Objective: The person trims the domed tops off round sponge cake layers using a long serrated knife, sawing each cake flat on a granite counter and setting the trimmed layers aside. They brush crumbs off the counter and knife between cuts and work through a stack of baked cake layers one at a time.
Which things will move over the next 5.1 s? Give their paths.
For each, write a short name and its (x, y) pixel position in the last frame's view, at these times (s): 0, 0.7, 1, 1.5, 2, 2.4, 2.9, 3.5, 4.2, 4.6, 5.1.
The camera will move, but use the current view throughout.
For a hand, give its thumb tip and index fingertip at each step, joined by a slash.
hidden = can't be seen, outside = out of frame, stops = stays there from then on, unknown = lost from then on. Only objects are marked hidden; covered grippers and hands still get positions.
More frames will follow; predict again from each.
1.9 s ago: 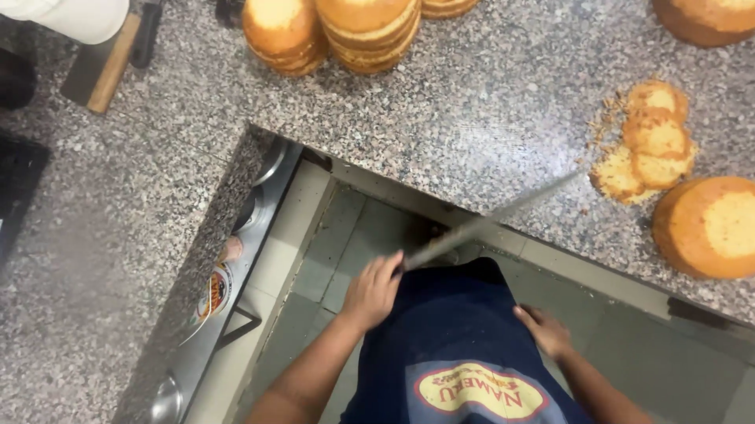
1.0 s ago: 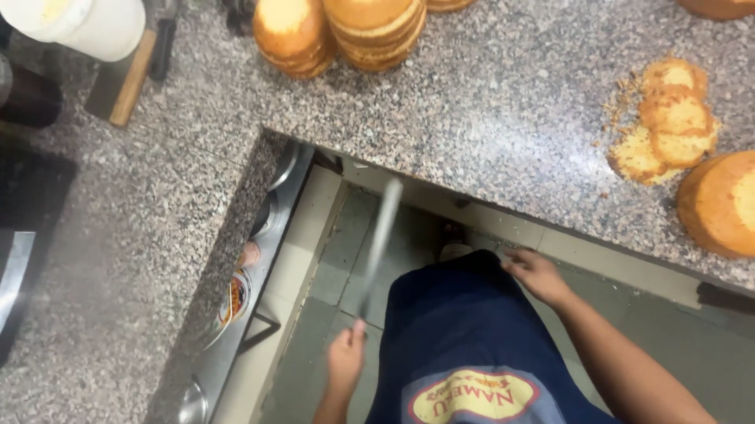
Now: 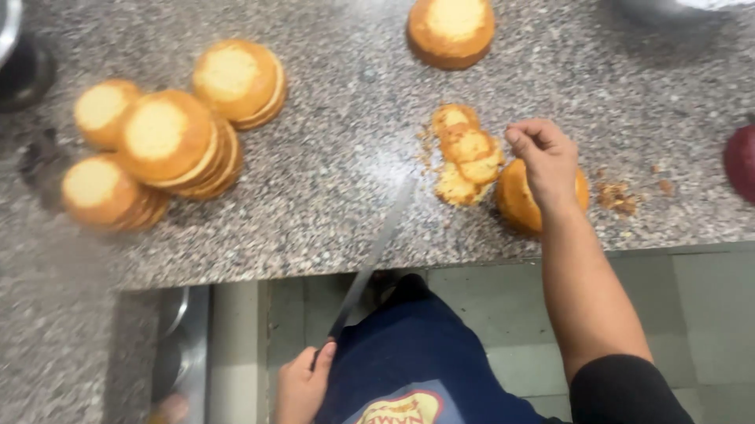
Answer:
long serrated knife with black handle: (363, 277) (327, 241) (319, 249) (324, 243) (319, 203) (276, 254) (230, 251) (250, 249) (251, 267) stops
round golden sponge cake: (451, 26) (451, 26) (451, 26) (453, 39) (427, 28) (335, 158) (299, 201) (330, 193) (334, 188) (334, 194) (357, 185)
left hand: (330, 346)/(320, 364) (311, 306)/(314, 317) (306, 311)/(309, 314) (315, 312)/(318, 315) (305, 273)/(307, 288) (276, 333)/(286, 351) (209, 360)/(204, 337) (239, 335)/(225, 303) (248, 347)/(242, 330) stops
right hand: (513, 136)/(513, 129) (555, 132)/(553, 88) (537, 65)/(553, 58) outside/(481, 1) outside (298, 84)/(308, 68) (262, 196)/(277, 181) (333, 236)/(336, 200) (295, 210)/(291, 170) (302, 195)/(295, 169) (352, 173)/(343, 143)

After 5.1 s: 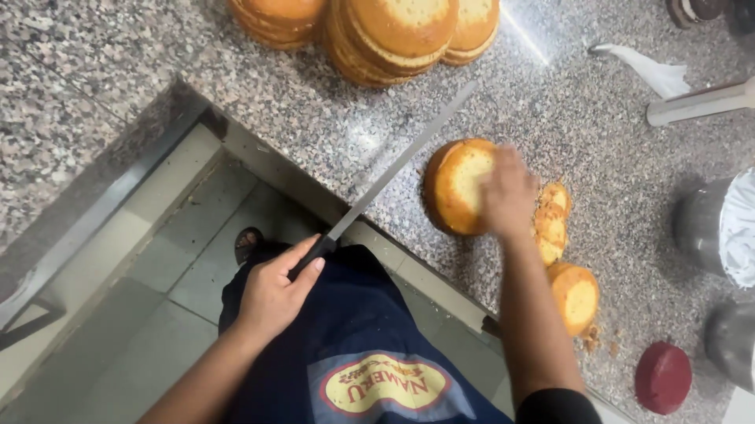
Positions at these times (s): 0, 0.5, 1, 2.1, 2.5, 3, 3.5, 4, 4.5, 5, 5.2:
long serrated knife with black handle: (377, 186) (379, 189) (387, 195) (375, 202) (364, 228) (358, 233) (371, 226) (374, 220) (392, 210) (403, 207) (443, 200)
left hand: (319, 261)/(316, 236) (331, 261)/(328, 236) (341, 259)/(342, 228) (322, 259)/(331, 226) (299, 287)/(312, 253) (290, 287)/(305, 255) (307, 270)/(323, 239) (295, 267)/(312, 239) (317, 252)/(336, 225) (334, 235)/(354, 210) (387, 228)/(404, 205)
right hand: (488, 180)/(499, 150) (488, 173)/(497, 143) (493, 178)/(503, 155) (469, 167)/(491, 140) (478, 173)/(497, 151) (479, 169)/(501, 153) (492, 176)/(514, 164) (494, 182)/(527, 168) (496, 184)/(521, 180) (499, 188)/(535, 184) (504, 187)/(535, 193)

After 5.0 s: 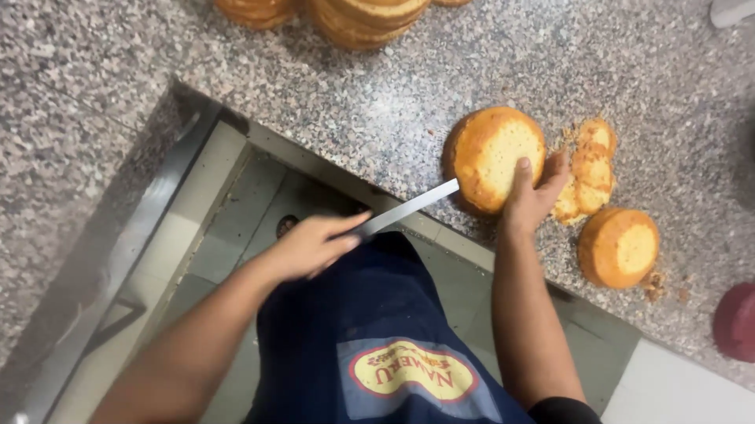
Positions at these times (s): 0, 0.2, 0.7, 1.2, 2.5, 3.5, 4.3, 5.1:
long serrated knife with black handle: (419, 203) (459, 189) (464, 202) (446, 214) (398, 247) (352, 141) (430, 197) (386, 170)
thin domed cake top slice: hidden hidden hidden hidden hidden (487, 170) (555, 18) (555, 18)
left hand: (353, 242)/(370, 213) (405, 227)/(420, 200) (401, 237)/(417, 211) (376, 249)/(395, 222) (308, 284)/(328, 256) (307, 220)/(305, 188) (365, 254)/(372, 246) (336, 253)/(338, 235)
right hand: (524, 162)/(565, 150) (529, 160)/(567, 159) (533, 156)/(575, 164) (535, 160)/(576, 166) (533, 177)/(569, 177) (538, 175)/(536, 144) (619, 136)/(621, 128) (475, 171)/(501, 135)

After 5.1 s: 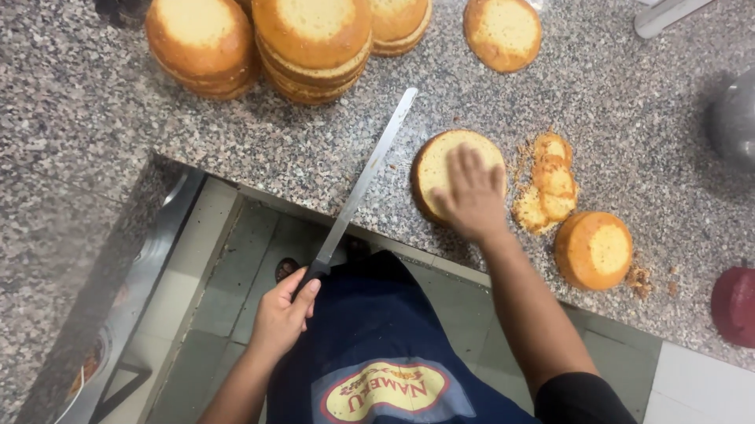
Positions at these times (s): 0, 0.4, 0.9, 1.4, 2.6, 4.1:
long serrated knife with black handle: (354, 198) (392, 230) (460, 189) (463, 187) (557, 173) (427, 220)
left hand: (316, 283)/(318, 265) (354, 286)/(349, 258) (377, 241)/(387, 215) (377, 237)/(387, 211) (452, 211)/(449, 203) (339, 245)/(337, 233)
right hand: (440, 185)/(459, 147) (512, 188)/(465, 150) (551, 218)/(460, 173) (550, 217)/(464, 177) (567, 151)/(495, 119) (425, 250)/(399, 355)

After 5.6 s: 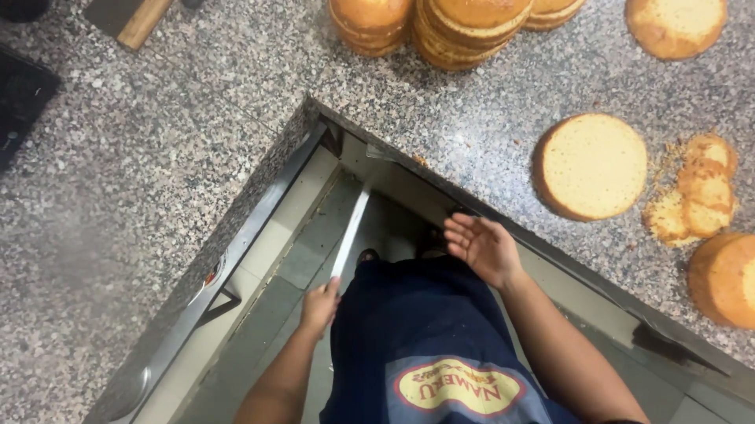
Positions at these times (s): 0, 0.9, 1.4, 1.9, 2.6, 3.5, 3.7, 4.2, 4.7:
long serrated knife with black handle: (348, 241) (421, 255) (390, 195) (440, 214) (432, 217) (414, 214) (383, 191) (424, 159) (391, 197)
left hand: (336, 280)/(337, 301) (371, 295)/(344, 312) (349, 246)/(334, 266) (391, 248)/(367, 261) (383, 276)/(367, 300) (383, 256)/(373, 266) (366, 236)/(360, 246) (399, 196)/(397, 199) (369, 250)/(367, 258)
right hand: (482, 217)/(453, 216) (512, 226)/(492, 213) (561, 245)/(535, 251) (490, 222)/(469, 215) (487, 228)/(468, 223) (513, 242)/(490, 238) (524, 249)/(502, 244) (533, 258)/(509, 255) (548, 269)/(529, 261)

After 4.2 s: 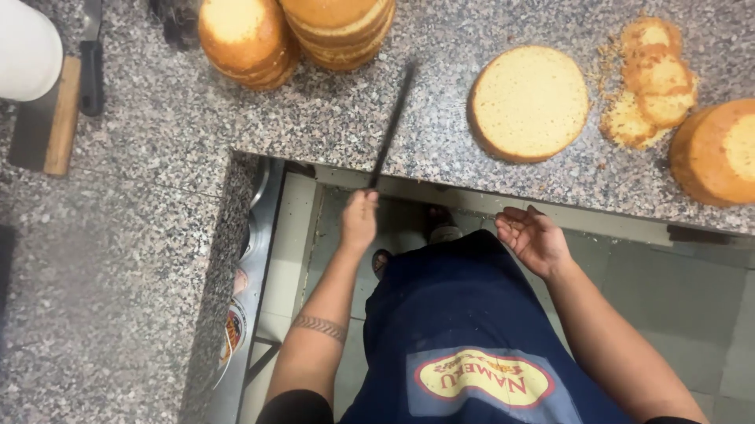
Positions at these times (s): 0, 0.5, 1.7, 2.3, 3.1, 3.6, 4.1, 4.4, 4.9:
long serrated knife with black handle: (383, 150) (361, 199) (492, 275) (550, 270) (486, 241) (477, 189) (416, 142) (422, 141) (479, 138)
round golden sponge cake: (528, 102) (528, 102) (528, 102) (528, 102) (528, 102) (528, 102) (519, 108) (532, 104) outside
left hand: (373, 193)/(374, 197) (358, 256)/(360, 264) (488, 338)/(475, 344) (549, 317)/(539, 327) (443, 304)/(437, 297) (427, 269)/(431, 260) (409, 233)/(399, 218) (421, 219)/(405, 192) (471, 176)/(464, 145)
right hand: (530, 204)/(505, 210) (550, 210)/(528, 209) (644, 253)/(623, 248) (662, 283)/(641, 275) outside (718, 164)/(743, 136) (530, 91)/(556, 46) (556, 83)/(544, 67) outside

